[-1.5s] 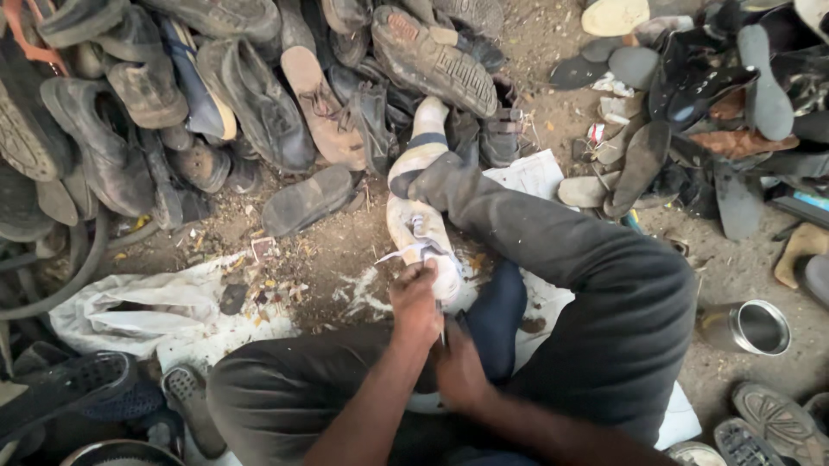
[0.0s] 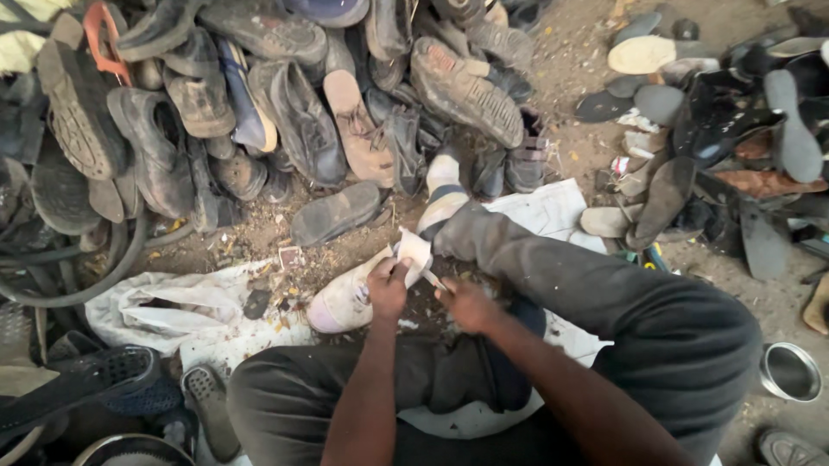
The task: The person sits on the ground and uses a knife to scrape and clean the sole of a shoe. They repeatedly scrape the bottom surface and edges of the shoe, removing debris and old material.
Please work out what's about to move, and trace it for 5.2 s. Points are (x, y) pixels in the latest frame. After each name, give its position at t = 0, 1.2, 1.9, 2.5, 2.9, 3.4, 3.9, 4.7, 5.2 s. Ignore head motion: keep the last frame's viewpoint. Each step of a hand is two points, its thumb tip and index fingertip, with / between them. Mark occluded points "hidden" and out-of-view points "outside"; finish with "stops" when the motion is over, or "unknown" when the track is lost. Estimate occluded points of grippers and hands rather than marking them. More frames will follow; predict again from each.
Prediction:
knife: (435, 281) (432, 328) (419, 294) (402, 314) (410, 345) (428, 328) (447, 310) (453, 319) (456, 324)
white sneaker with pinkish sole: (363, 290) (372, 283) (380, 274) (386, 273) (386, 270) (396, 274) (408, 273) (428, 268) (439, 265)
left hand: (409, 259)/(403, 269) (384, 258)/(381, 255) (402, 270)/(392, 272) (380, 264)/(382, 267) (390, 274)/(363, 261) (414, 281)/(400, 292) (423, 280)/(413, 295) (436, 285)/(434, 299) (438, 294)/(443, 292)
right hand: (440, 292)/(442, 284) (428, 327)/(428, 311) (426, 304)/(429, 298) (408, 330)/(413, 338) (419, 360)/(423, 359) (455, 337)/(458, 329) (448, 321)/(449, 317) (459, 338)/(464, 333) (458, 339)/(464, 337)

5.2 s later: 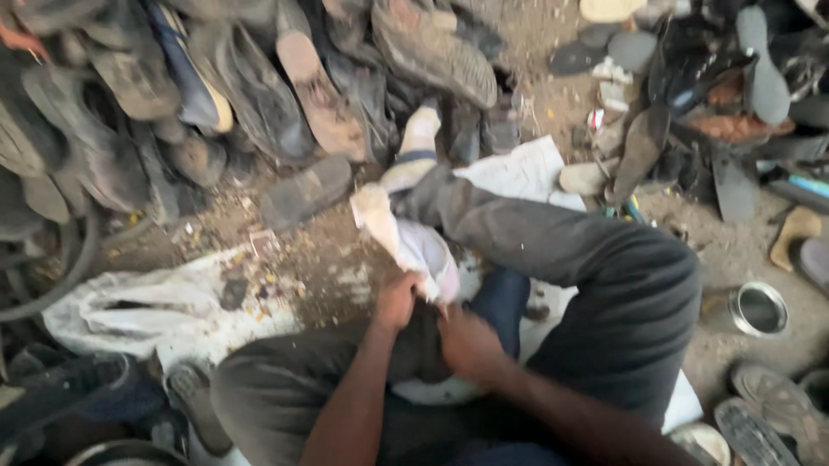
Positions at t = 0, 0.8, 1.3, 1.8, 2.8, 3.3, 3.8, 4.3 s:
knife: (444, 311) (430, 336) (433, 294) (439, 300) (436, 300) (434, 337) (388, 237) (399, 256)
white sneaker with pinkish sole: (422, 252) (401, 258) (401, 255) (406, 256) (416, 251) (404, 253) stops
left hand: (424, 282)/(428, 280) (372, 291)/(376, 295) (405, 302)/(402, 299) (419, 296)/(417, 298) (429, 273)/(429, 271) (405, 301)/(389, 298) (374, 236)/(365, 242) (375, 251)/(364, 250)
right hand: (447, 325)/(453, 323) (441, 369)/(443, 353) (442, 320)/(442, 291) (444, 329)/(445, 300) (429, 343)/(434, 305) (448, 367)/(446, 341) (415, 265)/(403, 243) (411, 273)/(397, 250)

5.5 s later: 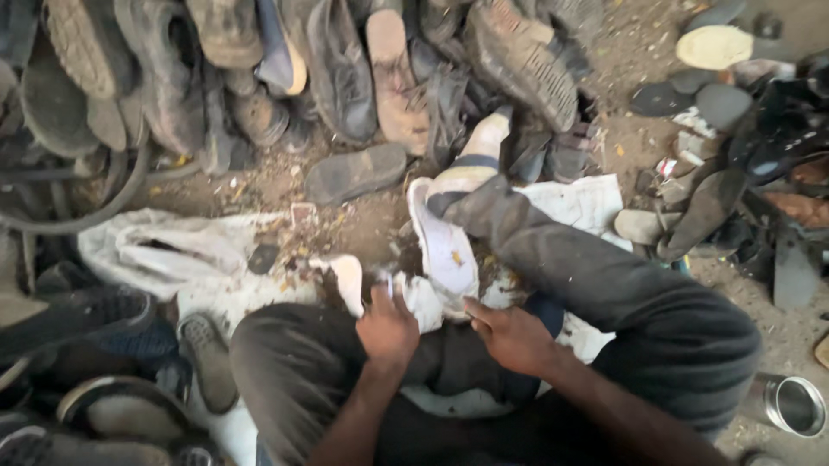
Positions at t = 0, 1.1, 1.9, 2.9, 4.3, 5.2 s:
knife: (456, 303) (477, 322) (486, 330) (469, 288) (480, 247) (506, 263)
white sneaker upper: (382, 293) (392, 331) (571, 100) hidden hidden outside
white insole: hidden hidden hidden (485, 146) (725, 50) (725, 50)
small black buckle shoe: (356, 172) (356, 172) (356, 172) (356, 172) (355, 179) (419, 242)
left hand: (399, 292)/(389, 286) (410, 352)/(406, 348) (523, 216)/(511, 181) (404, 216)/(396, 210) (386, 210)/(339, 192) (404, 250)/(406, 219)
right hand: (468, 316)/(457, 292) (497, 358)/(482, 322) (484, 336)/(482, 309) (483, 317)/(481, 296) (490, 291)/(491, 269) (512, 305)/(514, 277)

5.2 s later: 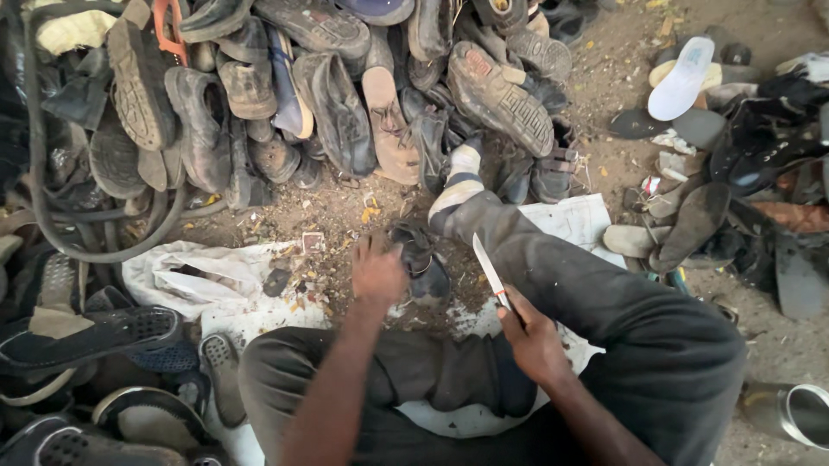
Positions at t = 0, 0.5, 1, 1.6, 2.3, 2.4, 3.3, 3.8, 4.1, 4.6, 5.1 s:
knife: (491, 274) (454, 259) (427, 242) (619, 203) (433, 263) (455, 298) (435, 303) (418, 312) (445, 309) (456, 346) (453, 309)
small black buckle shoe: (417, 263) (423, 258) (424, 260) (418, 260) (422, 253) (422, 255) (421, 258) (417, 261) (429, 270) (443, 270) (449, 264)
left hand: (402, 268)/(404, 241) (425, 280)/(410, 265) (425, 282)/(406, 274) (420, 282)/(407, 268) (424, 274)/(408, 280) (425, 273)/(408, 281) (416, 276)/(413, 275) (406, 274)/(404, 269) (424, 284)/(422, 278) (430, 268)/(437, 268) (433, 265)/(435, 262)
right hand: (497, 312)/(500, 288) (457, 292)/(468, 284) (441, 263)/(448, 258) (532, 246)/(538, 238) (444, 294)/(445, 289) (453, 305)/(457, 284) (437, 312)/(436, 305) (422, 343)/(415, 323) (444, 339)/(453, 330) (449, 353)/(460, 345) (446, 327)/(441, 329)

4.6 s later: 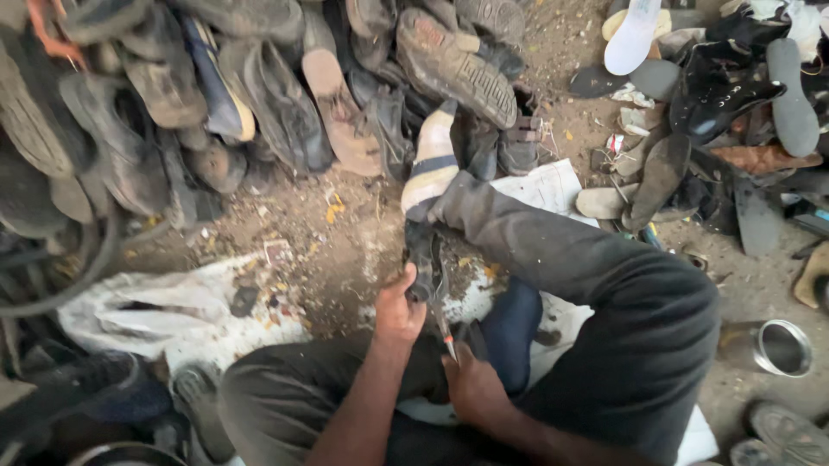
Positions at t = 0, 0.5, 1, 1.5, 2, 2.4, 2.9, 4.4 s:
knife: (447, 337) (438, 300) (455, 317) (458, 288) (449, 307) (440, 274) (422, 277) (441, 321)
small black buckle shoe: (422, 263) (429, 257) (447, 262) (466, 255) (443, 264) (389, 263) (381, 257) (389, 248)
left hand: (409, 264)/(416, 262) (413, 261)/(413, 256) (455, 282)/(448, 276) (463, 247)/(455, 240) (428, 286)/(427, 273) (425, 252)/(411, 249) (405, 248)/(401, 248) (386, 278)/(376, 262)
right hand: (441, 346)/(450, 334) (435, 321)/(429, 322) (459, 353)/(451, 327) (458, 314)/(458, 316) (455, 326)/(450, 332) (445, 285)/(447, 283) (430, 299)/(430, 288) (443, 332)/(441, 321)

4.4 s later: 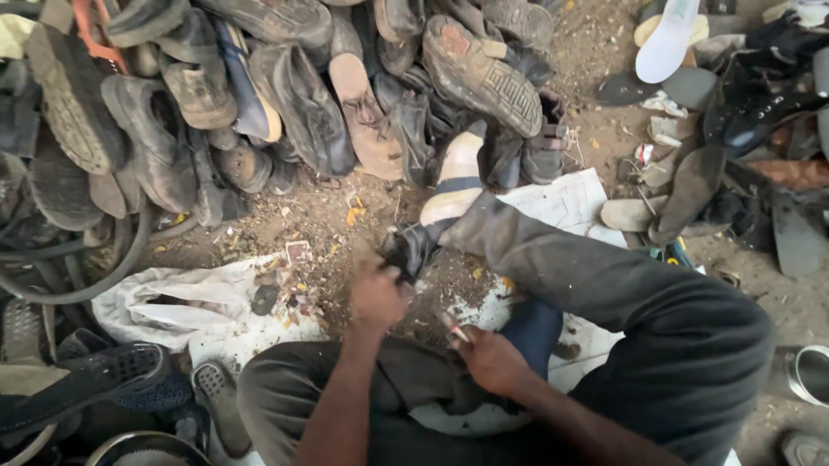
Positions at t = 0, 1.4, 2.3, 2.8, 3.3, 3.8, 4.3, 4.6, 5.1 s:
knife: (455, 329) (436, 323) (424, 283) (401, 285) (399, 318) (447, 352) (431, 306) (439, 312) (461, 289)
small black buckle shoe: (407, 254) (432, 265) (413, 279) (419, 272) (424, 291) (424, 291) (424, 291) (424, 291) (407, 289)
black shoe upper with buckle: hidden hidden hidden (366, 266) (349, 296) (167, 397) (401, 245) (310, 251) hidden
left hand: (403, 282)/(394, 266) (424, 274)/(425, 274) (397, 275)/(380, 275) (387, 273)/(374, 279) (362, 295)/(345, 299) (217, 381)/(230, 387) (401, 271)/(387, 273) (351, 236)/(319, 232) (424, 264)/(403, 255)
right hand: (456, 340)/(455, 329) (434, 345)/(436, 353) (428, 293)/(422, 273) (408, 308)/(405, 309) (419, 333)/(410, 311) (462, 366)/(448, 349) (448, 328)/(443, 313) (457, 335)/(450, 314) (476, 317)/(471, 296)

